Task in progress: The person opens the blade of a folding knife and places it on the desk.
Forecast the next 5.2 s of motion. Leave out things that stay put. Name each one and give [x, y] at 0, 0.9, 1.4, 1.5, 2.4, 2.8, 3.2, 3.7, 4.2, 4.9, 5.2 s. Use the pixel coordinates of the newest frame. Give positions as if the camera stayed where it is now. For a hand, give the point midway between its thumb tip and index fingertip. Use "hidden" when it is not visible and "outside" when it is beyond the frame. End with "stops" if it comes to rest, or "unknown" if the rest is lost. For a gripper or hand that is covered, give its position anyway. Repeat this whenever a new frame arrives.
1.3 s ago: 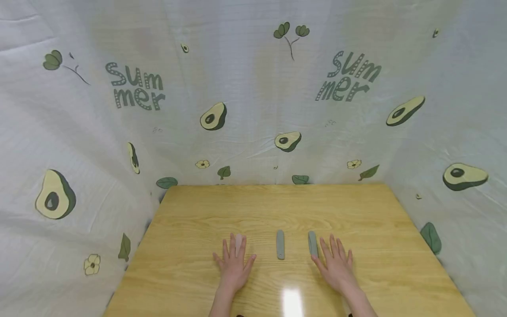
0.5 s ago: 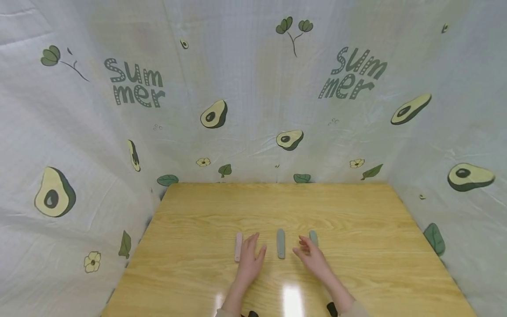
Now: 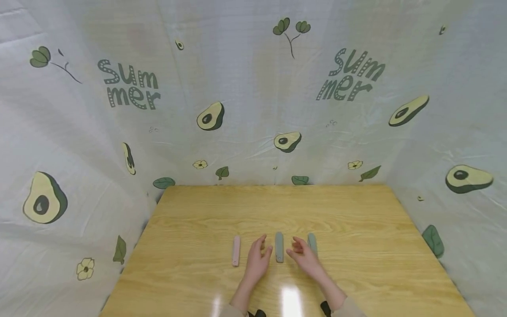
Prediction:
left hand: [270, 244] [278, 247] [279, 249] [280, 250] [282, 244] [282, 245] [282, 245] [280, 244] [277, 242] [273, 241] [271, 242]

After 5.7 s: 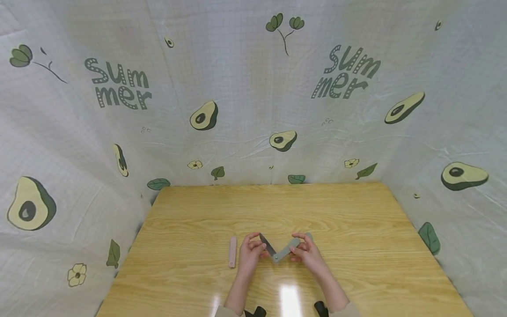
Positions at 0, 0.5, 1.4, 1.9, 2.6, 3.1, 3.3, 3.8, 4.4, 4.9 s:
green folding knife: [283, 253] [282, 252] [280, 246] [279, 243] [278, 241] [273, 236] stops
left hand: [264, 243] [261, 242] [256, 242] [255, 243] [254, 243] [250, 240] [250, 241] [252, 246] [252, 246] [237, 245]
right hand: [295, 243] [296, 244] [299, 243] [301, 242] [300, 243] [298, 238] [298, 238] [295, 242] [293, 244] [282, 241]

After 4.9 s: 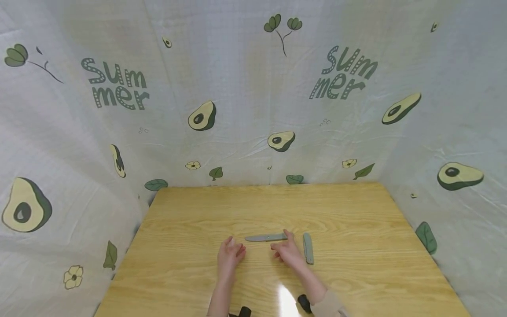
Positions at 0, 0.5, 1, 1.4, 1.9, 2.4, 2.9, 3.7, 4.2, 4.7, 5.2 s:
pink folding knife: [232, 243] [232, 243] [232, 243] [232, 255] [237, 256] [259, 252] [272, 255] [273, 255] [274, 255] [276, 256] [278, 253]
left hand: [235, 245] [215, 252] [219, 256] [224, 258] [231, 256] [255, 251] [268, 250] [269, 250] [269, 251] [266, 249] [262, 245]
right hand: [280, 241] [248, 254] [240, 254] [239, 253] [243, 250] [260, 245] [272, 245] [275, 245] [275, 245] [278, 243] [283, 241]

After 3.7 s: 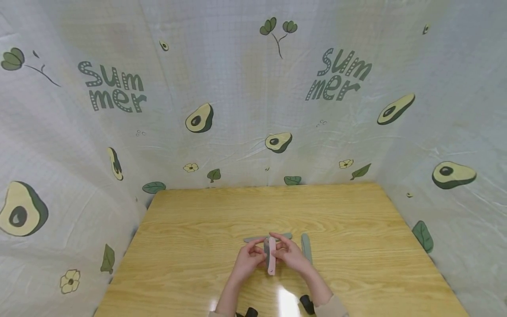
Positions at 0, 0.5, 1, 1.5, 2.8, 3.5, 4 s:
pink folding knife: [271, 255] [272, 255] [274, 256] [276, 253] [276, 248] [276, 246] [274, 244]
left hand: [267, 251] [267, 251] [265, 249] [260, 246] [256, 243] stops
right hand: [273, 246] [273, 246] [276, 244] [281, 241] [290, 239] stops

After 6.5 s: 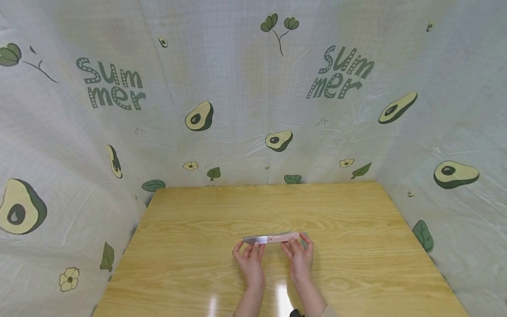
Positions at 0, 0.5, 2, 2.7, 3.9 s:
pink folding knife: [273, 239] [270, 240] [272, 252] stops
left hand: [249, 246] [249, 251] [251, 259] [294, 237] [308, 236]
right hand: [299, 239] [300, 242] [301, 258] [325, 236] [317, 237]

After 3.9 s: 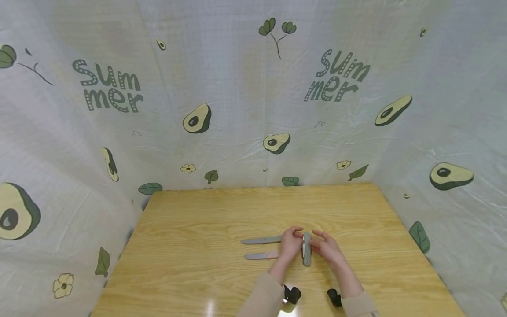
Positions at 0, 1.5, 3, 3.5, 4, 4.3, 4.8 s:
green folding knife: [307, 249] [279, 262] [280, 259] [281, 257] [282, 257] stops
left hand: [306, 238] [279, 253] [270, 249] [265, 245] [264, 244] [261, 243] [258, 242]
right hand: [315, 239] [281, 247] [286, 244] [290, 243] [293, 244] [295, 244] [297, 243]

